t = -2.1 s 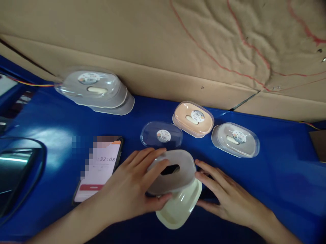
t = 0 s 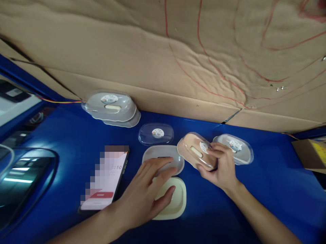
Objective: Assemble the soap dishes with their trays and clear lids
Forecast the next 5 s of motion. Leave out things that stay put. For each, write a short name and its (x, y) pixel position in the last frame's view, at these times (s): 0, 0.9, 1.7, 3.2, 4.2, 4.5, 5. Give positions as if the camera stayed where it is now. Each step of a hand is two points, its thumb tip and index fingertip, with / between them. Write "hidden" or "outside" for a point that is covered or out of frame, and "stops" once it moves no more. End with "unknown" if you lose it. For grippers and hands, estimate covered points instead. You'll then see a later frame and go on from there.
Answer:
peach slotted soap tray: (197, 152) (183, 187) (184, 198) (214, 168) stops
cream soap dish base: (196, 152) (184, 184) (170, 203) (193, 196) (201, 203) stops
clear lid with sticker: (199, 148) (197, 134) (197, 131) stops
gray slotted soap tray: (234, 150) (234, 150) (234, 150) (229, 145) (240, 141) stops
cream soap dish base: (233, 151) (233, 151) (233, 151) (229, 145) (239, 142) stops
clear lid with sticker: (235, 146) (235, 146) (235, 146) (231, 142) (246, 169) (226, 170) (242, 190)
left hand: (169, 183)/(177, 171) (176, 207)/(173, 161) (179, 235)/(173, 164) (182, 210)/(185, 198) (187, 232)/(196, 211) (185, 225)/(198, 208) (183, 222)/(194, 191)
right hand: (198, 163)/(207, 150) (205, 151)/(201, 147) (196, 238)/(190, 176) (223, 153)/(232, 134) (240, 184)/(235, 156) (225, 187)/(220, 157) (249, 212)/(236, 175)

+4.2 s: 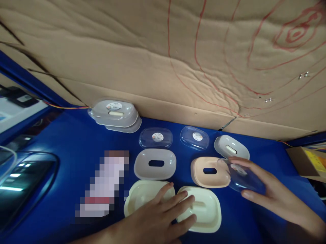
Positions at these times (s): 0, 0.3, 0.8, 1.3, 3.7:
gray slotted soap tray: (232, 149) (232, 149) (232, 149) (232, 149) (241, 212)
cream soap dish base: (231, 150) (231, 150) (231, 150) (231, 150) (201, 215)
clear lid with sticker: (241, 175) (224, 176) (240, 197) (236, 168) (230, 147)
left hand: (184, 240)/(194, 218) (183, 233)/(195, 215) (180, 231)/(192, 198) (184, 230)/(190, 204) outside/(198, 224)
right hand: (236, 190)/(231, 162) (222, 193)/(217, 163) (247, 220)/(233, 181) (233, 180)/(231, 161) (244, 228)/(242, 202)

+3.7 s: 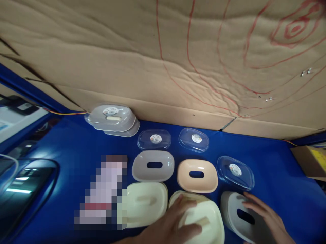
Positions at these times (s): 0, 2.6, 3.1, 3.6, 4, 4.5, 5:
cream soap dish base: (144, 204) (144, 204) (144, 204) (144, 204) (153, 203) (156, 207) (155, 211)
gray slotted soap tray: (243, 216) (235, 177) stops
cream soap dish base: (201, 221) (242, 238) (241, 228) (239, 217) stops
left hand: outside/(198, 229) (194, 237)/(197, 229) (185, 243)/(192, 237) (146, 225)/(155, 212) (148, 223)/(157, 212) (150, 218)/(148, 196) (154, 232)/(147, 197)
right hand: (247, 232)/(244, 205) outside/(250, 229) unknown

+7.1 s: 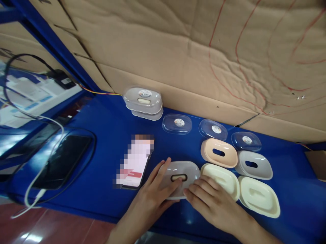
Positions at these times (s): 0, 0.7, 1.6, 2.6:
gray slotted soap tray: (179, 180) (179, 179) (204, 175) (191, 170)
cream soap dish base: (179, 178) (179, 178) (202, 172) (191, 169)
left hand: (170, 192)/(182, 179) (170, 193)/(175, 169) (187, 175)/(195, 162) (174, 156)/(188, 159)
right hand: (193, 195)/(185, 192) (191, 196)/(185, 195) (213, 176)/(213, 154) (179, 138)/(177, 119)

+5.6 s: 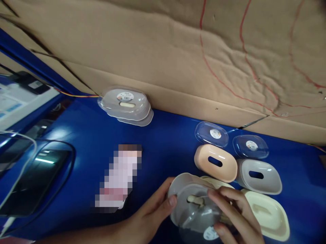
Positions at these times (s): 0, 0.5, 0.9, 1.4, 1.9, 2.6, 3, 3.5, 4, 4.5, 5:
gray slotted soap tray: (194, 199) (194, 208) (195, 210) (194, 208) (196, 208) (181, 171) (172, 140) (174, 128) stops
cream soap dish base: (195, 200) (196, 209) (198, 211) (195, 207) (196, 207) (181, 168) (176, 146) (172, 127) stops
clear lid with sticker: (204, 218) (201, 222) (201, 222) (196, 220) (199, 223) (179, 178) (170, 135) (186, 130) (179, 128) (174, 126) (172, 123)
left hand: (176, 192)/(190, 186) (178, 207)/(194, 191) outside/(194, 200) (178, 242)/(183, 202) outside/(186, 201) (157, 172)/(152, 143) (157, 135)/(154, 129) (169, 167)/(162, 143) (184, 137)/(184, 117) (173, 138)/(177, 119) (171, 130)/(174, 117)
right hand: (213, 220)/(206, 195) (211, 215)/(203, 190) (212, 215)/(204, 191) (220, 215)/(210, 184) (217, 225)/(214, 183) (217, 204)/(219, 177) (198, 218)/(191, 202) (203, 209)/(191, 202) (201, 209)/(190, 203) (202, 211)/(190, 203) (199, 211)/(189, 200)

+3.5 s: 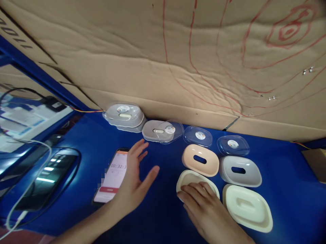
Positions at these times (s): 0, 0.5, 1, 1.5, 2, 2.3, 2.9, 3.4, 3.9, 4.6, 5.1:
gray slotted soap tray: (158, 131) (158, 131) (158, 131) (158, 131) (158, 131) (158, 131) (158, 131) (165, 129) (164, 129) (164, 133) (161, 151)
clear lid with sticker: (169, 131) (165, 131) (162, 130) (159, 128) (161, 129) (160, 129) (163, 129) (165, 128) (164, 128) (163, 131) (160, 149)
left hand: (155, 162)/(149, 142) (171, 139)/(170, 122) (163, 141)/(166, 125) (160, 133)/(163, 123) (158, 138)/(163, 128) (158, 139)/(164, 129) (158, 138)/(164, 129) (176, 137)/(173, 119) (175, 135)/(175, 119) (177, 137)/(176, 125) (173, 160)/(173, 141)
right hand: (188, 202)/(177, 195) (186, 203)/(175, 196) (187, 204)/(175, 196) (185, 205)/(175, 193) (185, 206)/(174, 194) (186, 205)/(174, 193) (187, 205)/(173, 193) (185, 207)/(173, 192) stops

